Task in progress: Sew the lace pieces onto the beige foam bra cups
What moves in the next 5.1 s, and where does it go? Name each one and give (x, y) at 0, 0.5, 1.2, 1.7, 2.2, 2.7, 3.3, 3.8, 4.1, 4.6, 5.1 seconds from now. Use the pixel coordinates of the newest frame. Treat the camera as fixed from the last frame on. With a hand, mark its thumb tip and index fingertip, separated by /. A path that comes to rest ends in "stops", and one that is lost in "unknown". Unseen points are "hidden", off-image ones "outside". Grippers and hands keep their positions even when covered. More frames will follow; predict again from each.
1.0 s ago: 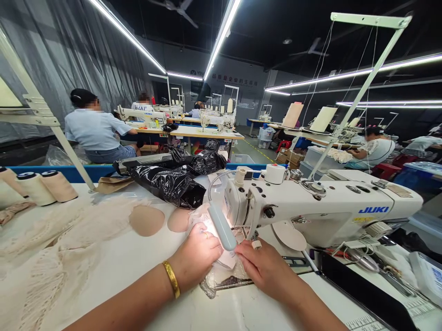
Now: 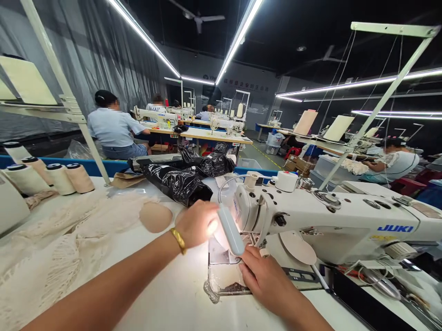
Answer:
beige foam bra cup with lace: (221, 234) (219, 226) (198, 240) (201, 239) (201, 232) (197, 263) (205, 294) (223, 284) (223, 285) (220, 284) (214, 298)
black thread snips: (301, 276) (301, 276) (301, 276) (301, 276) (301, 276) (301, 276) (301, 276) (301, 276) (301, 276) (301, 276) (293, 281)
left hand: (219, 214)/(222, 217) (212, 193)/(211, 190) (209, 262)/(213, 272) (226, 252)/(228, 262) (225, 247)/(228, 249) (166, 318)/(174, 317) (184, 299)/(186, 280) (204, 283)/(204, 275) (206, 281)/(208, 273) (208, 272)/(212, 262) (204, 278)/(205, 285)
right hand: (245, 263)/(238, 266) (243, 262)/(237, 266) (245, 261)/(238, 264) (246, 262)/(239, 264) (244, 260)/(237, 263) (231, 284)/(217, 282) (217, 273)/(215, 262) (234, 263)/(232, 257) (234, 263)/(232, 256) (243, 262)/(237, 256) (292, 283)/(286, 280)

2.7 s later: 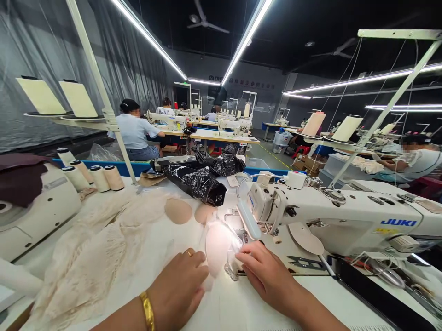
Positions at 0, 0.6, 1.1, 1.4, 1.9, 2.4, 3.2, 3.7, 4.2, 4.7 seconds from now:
beige foam bra cup with lace: (219, 246) (228, 270) (241, 263) (242, 264) (240, 263) (237, 270) (233, 266) (233, 268) (233, 270) (233, 272)
black thread snips: (305, 264) (305, 264) (305, 264) (305, 264) (305, 264) (302, 268) (254, 249) (252, 257) stops
left hand: (198, 287)/(203, 287) (211, 273)/(211, 260) (226, 261)/(225, 256) (228, 260)/(229, 254) (231, 252)/(232, 246) (229, 255)/(229, 262) (234, 252)/(236, 251) (234, 250)/(233, 256) stops
right hand: (249, 263)/(237, 261) (237, 254)/(234, 247) (250, 247)/(248, 243) (251, 247)/(248, 242) (258, 246)/(252, 242) (301, 266)/(295, 265) (239, 246)/(243, 257) (241, 252)/(244, 255) (241, 252)/(244, 260) (243, 251)/(245, 262)

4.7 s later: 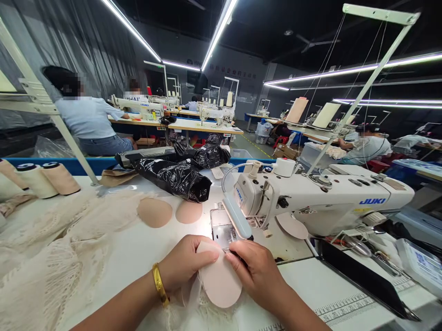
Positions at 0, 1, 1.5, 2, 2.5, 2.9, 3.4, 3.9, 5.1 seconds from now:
beige foam bra cup with lace: (221, 279) (212, 295) (216, 295) (210, 299) (210, 300) (210, 301) (210, 302) (207, 294) (216, 308)
black thread snips: (238, 257) (239, 269) (241, 279) (232, 290) (230, 285) (224, 282) (223, 280) (239, 287) (251, 294)
left hand: (220, 256)/(220, 264) (217, 284)/(218, 295) (219, 271)/(211, 288) (220, 267)/(214, 279) (221, 269)/(215, 283) (222, 271)/(213, 285) (222, 274)/(214, 286) (221, 272)/(213, 282) (223, 300)/(216, 302)
right hand: (230, 252)/(234, 263) (227, 265)/(229, 281) (224, 271)/(234, 284) (230, 286)/(226, 273) (232, 282)/(228, 269) (234, 282)/(222, 271) (233, 283)/(222, 271) (222, 283)/(227, 274) (223, 310)/(238, 298)

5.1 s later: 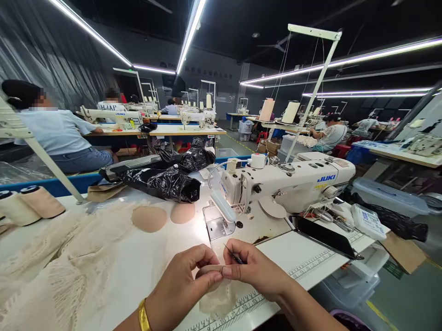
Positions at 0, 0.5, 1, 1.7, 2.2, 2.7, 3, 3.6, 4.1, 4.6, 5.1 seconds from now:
beige foam bra cup with lace: (214, 279) (214, 281) (214, 283) (210, 276) (209, 276) (210, 275) (209, 274) (207, 270) (209, 272) (214, 279) (213, 294)
black thread snips: (237, 258) (234, 264) (232, 271) (237, 250) (262, 253) stops
left hand: (220, 272)/(214, 276) (219, 276)/(215, 276) (221, 277)/(220, 278) (220, 263)/(211, 268) (221, 264)/(211, 269) (219, 262)/(213, 263) (217, 261)/(211, 261) (217, 256)/(209, 255) (219, 262)/(211, 263) (227, 288)/(226, 252) (216, 263)/(210, 269)
right hand: (219, 276)/(230, 268) (217, 281)/(224, 272) (233, 257)/(231, 265) (239, 244)/(237, 255) (232, 248)/(231, 258) (225, 258)/(223, 268) (228, 255)/(229, 263) (234, 243)/(233, 254) (230, 244)/(233, 256) (230, 258)/(232, 269) (238, 251)/(240, 262)

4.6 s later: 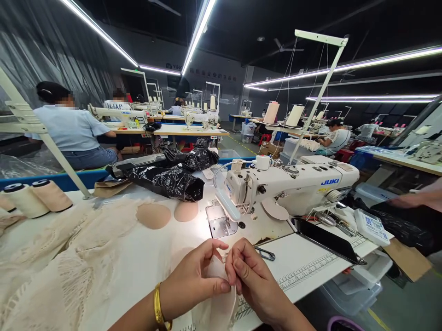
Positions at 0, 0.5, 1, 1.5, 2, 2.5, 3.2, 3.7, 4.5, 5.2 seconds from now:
beige foam bra cup with lace: (218, 276) (217, 290) (215, 288) (215, 271) (217, 273) (219, 277) (214, 287) (210, 287) (217, 288) (224, 299)
left hand: (230, 285)/(229, 250) (221, 260)/(214, 266) (201, 223)/(203, 234) (223, 260)/(221, 260) (223, 261)/(220, 262) (223, 267)/(221, 266) (232, 278)/(223, 272) (220, 274)/(213, 277) (222, 256)/(210, 262) (228, 280)/(225, 285)
right hand: (234, 255)/(236, 266) (242, 250)/(244, 261) (226, 266)/(231, 269) (231, 262)/(233, 267) (239, 254)/(234, 260) (233, 262)/(238, 274) (239, 259)/(238, 276) (240, 267)/(243, 279) (240, 257)/(246, 277) (239, 255)/(240, 280)

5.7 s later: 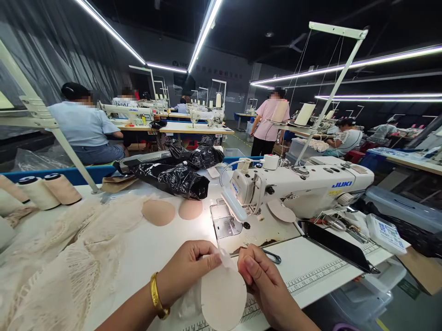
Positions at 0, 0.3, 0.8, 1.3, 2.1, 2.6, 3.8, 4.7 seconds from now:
beige foam bra cup with lace: (223, 294) (223, 292) (224, 292) (219, 277) (223, 284) (220, 292) (209, 322) (217, 262)
left hand: (228, 258)/(220, 270) (219, 251)/(215, 260) (219, 250)/(209, 254) (219, 247)/(211, 257) (221, 258)/(201, 264) (215, 268)/(196, 268) (216, 288)/(213, 298) (210, 313)/(202, 296)
right hand: (246, 255)/(249, 278) (244, 259)/(248, 283) (244, 263)/(251, 284) (235, 285)/(235, 280) (230, 250)/(226, 259) (241, 241)/(236, 249) (225, 291)/(226, 303) (238, 253)/(231, 265)

